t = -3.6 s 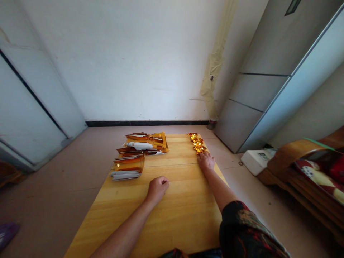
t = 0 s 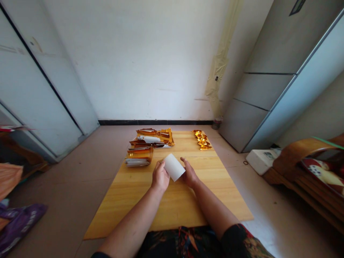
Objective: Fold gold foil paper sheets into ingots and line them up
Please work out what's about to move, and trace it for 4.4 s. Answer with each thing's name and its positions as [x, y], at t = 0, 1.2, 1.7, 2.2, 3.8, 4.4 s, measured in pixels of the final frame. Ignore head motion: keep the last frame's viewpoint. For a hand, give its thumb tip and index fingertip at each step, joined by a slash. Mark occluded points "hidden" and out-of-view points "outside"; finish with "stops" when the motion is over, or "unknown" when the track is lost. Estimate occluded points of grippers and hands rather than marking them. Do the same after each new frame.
gold foil sheet with white back: [174, 167] [178, 178] [179, 177] [176, 176] [174, 170] [175, 170]
left hand: [166, 160]/[165, 163] [170, 179]/[163, 183] [176, 181]/[179, 173] [177, 191]/[179, 178] [171, 170]/[168, 159] [170, 169]/[171, 169]
right hand: [185, 158]/[180, 158] [183, 169]/[178, 164] [180, 172]/[178, 163] [180, 190]/[177, 180] [180, 165]/[180, 162] [180, 165]/[181, 162]

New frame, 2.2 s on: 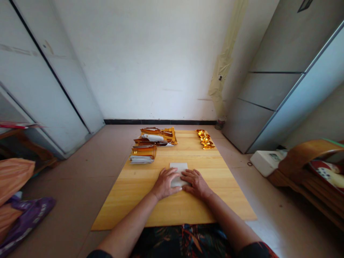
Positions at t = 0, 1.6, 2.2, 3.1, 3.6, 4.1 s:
gold foil sheet with white back: [179, 174] [177, 169] [177, 168] [178, 167] stops
left hand: [180, 189]/[182, 176] [173, 168]/[171, 157] [173, 167]/[173, 168] [175, 168]/[174, 167] stops
right hand: [183, 188]/[180, 178] [183, 164]/[183, 160] [183, 164]/[184, 161] [184, 163]/[185, 162] [183, 160]/[184, 162] [181, 169]/[178, 167]

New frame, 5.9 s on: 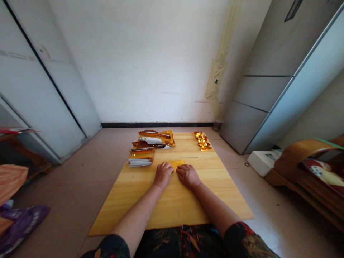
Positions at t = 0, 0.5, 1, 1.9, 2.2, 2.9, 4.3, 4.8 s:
right hand: [178, 173]/[175, 172] [176, 175]/[176, 174] [185, 173]/[185, 175] [181, 169]/[181, 171] [182, 169]/[182, 172] [181, 172]/[180, 173] unknown

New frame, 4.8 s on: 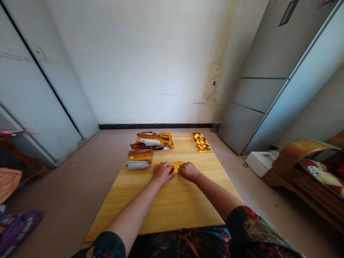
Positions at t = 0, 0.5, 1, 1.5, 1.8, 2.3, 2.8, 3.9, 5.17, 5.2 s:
left hand: [174, 174]/[173, 170] [172, 171]/[173, 171] [171, 170]/[173, 171] [170, 167]/[171, 166] [169, 168]/[171, 166] [170, 166]/[171, 161] [171, 166]/[170, 162] [171, 165]/[171, 166] [171, 168]/[173, 167] [171, 168]/[173, 168]
right hand: [180, 172]/[180, 173] [179, 172]/[180, 172] [181, 169]/[181, 171] [184, 161]/[183, 162] [184, 164]/[182, 167] [184, 165]/[184, 164] [184, 165]/[185, 163] [184, 165]/[185, 167] [176, 168]/[177, 168] [176, 168]/[177, 168]

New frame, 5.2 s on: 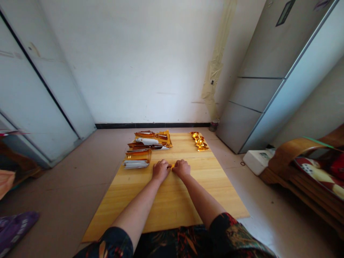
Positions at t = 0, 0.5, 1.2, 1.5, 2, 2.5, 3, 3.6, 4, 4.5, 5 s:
left hand: [170, 168]/[171, 167] [170, 167]/[171, 167] [170, 168]/[171, 166] [170, 168]/[171, 167] [167, 170]/[170, 167] [166, 168]/[170, 169] [169, 168]/[170, 167] [169, 168]/[170, 165] [169, 169]/[170, 163] [169, 171]/[170, 172] [170, 173]/[171, 175]
right hand: [174, 168]/[175, 167] [182, 169]/[182, 168] [185, 165]/[182, 162] [177, 169]/[175, 167] [182, 170]/[179, 168] [185, 166]/[183, 164] [178, 168]/[180, 162] [181, 169]/[181, 165] [182, 167]/[181, 166] [183, 172]/[180, 173] [181, 172]/[180, 174]

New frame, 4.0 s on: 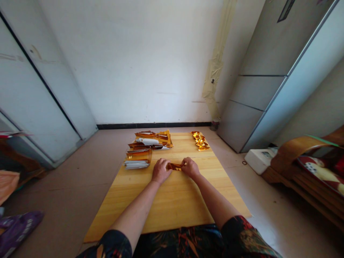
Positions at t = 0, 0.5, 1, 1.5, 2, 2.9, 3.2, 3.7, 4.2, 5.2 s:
left hand: [169, 169]/[171, 163] [170, 171]/[171, 172] [171, 172]/[172, 175] [170, 168]/[173, 167] [169, 169]/[169, 171] [169, 168]/[169, 170] [169, 169]/[169, 169] [173, 172]/[173, 176] stops
right hand: [183, 166]/[182, 166] [184, 172]/[180, 172] [182, 172]/[180, 174] [183, 168]/[183, 170] [183, 168]/[184, 169] [185, 169]/[185, 169] [185, 169]/[186, 168] [182, 167]/[180, 169] [176, 171]/[180, 166] [188, 168]/[186, 168]

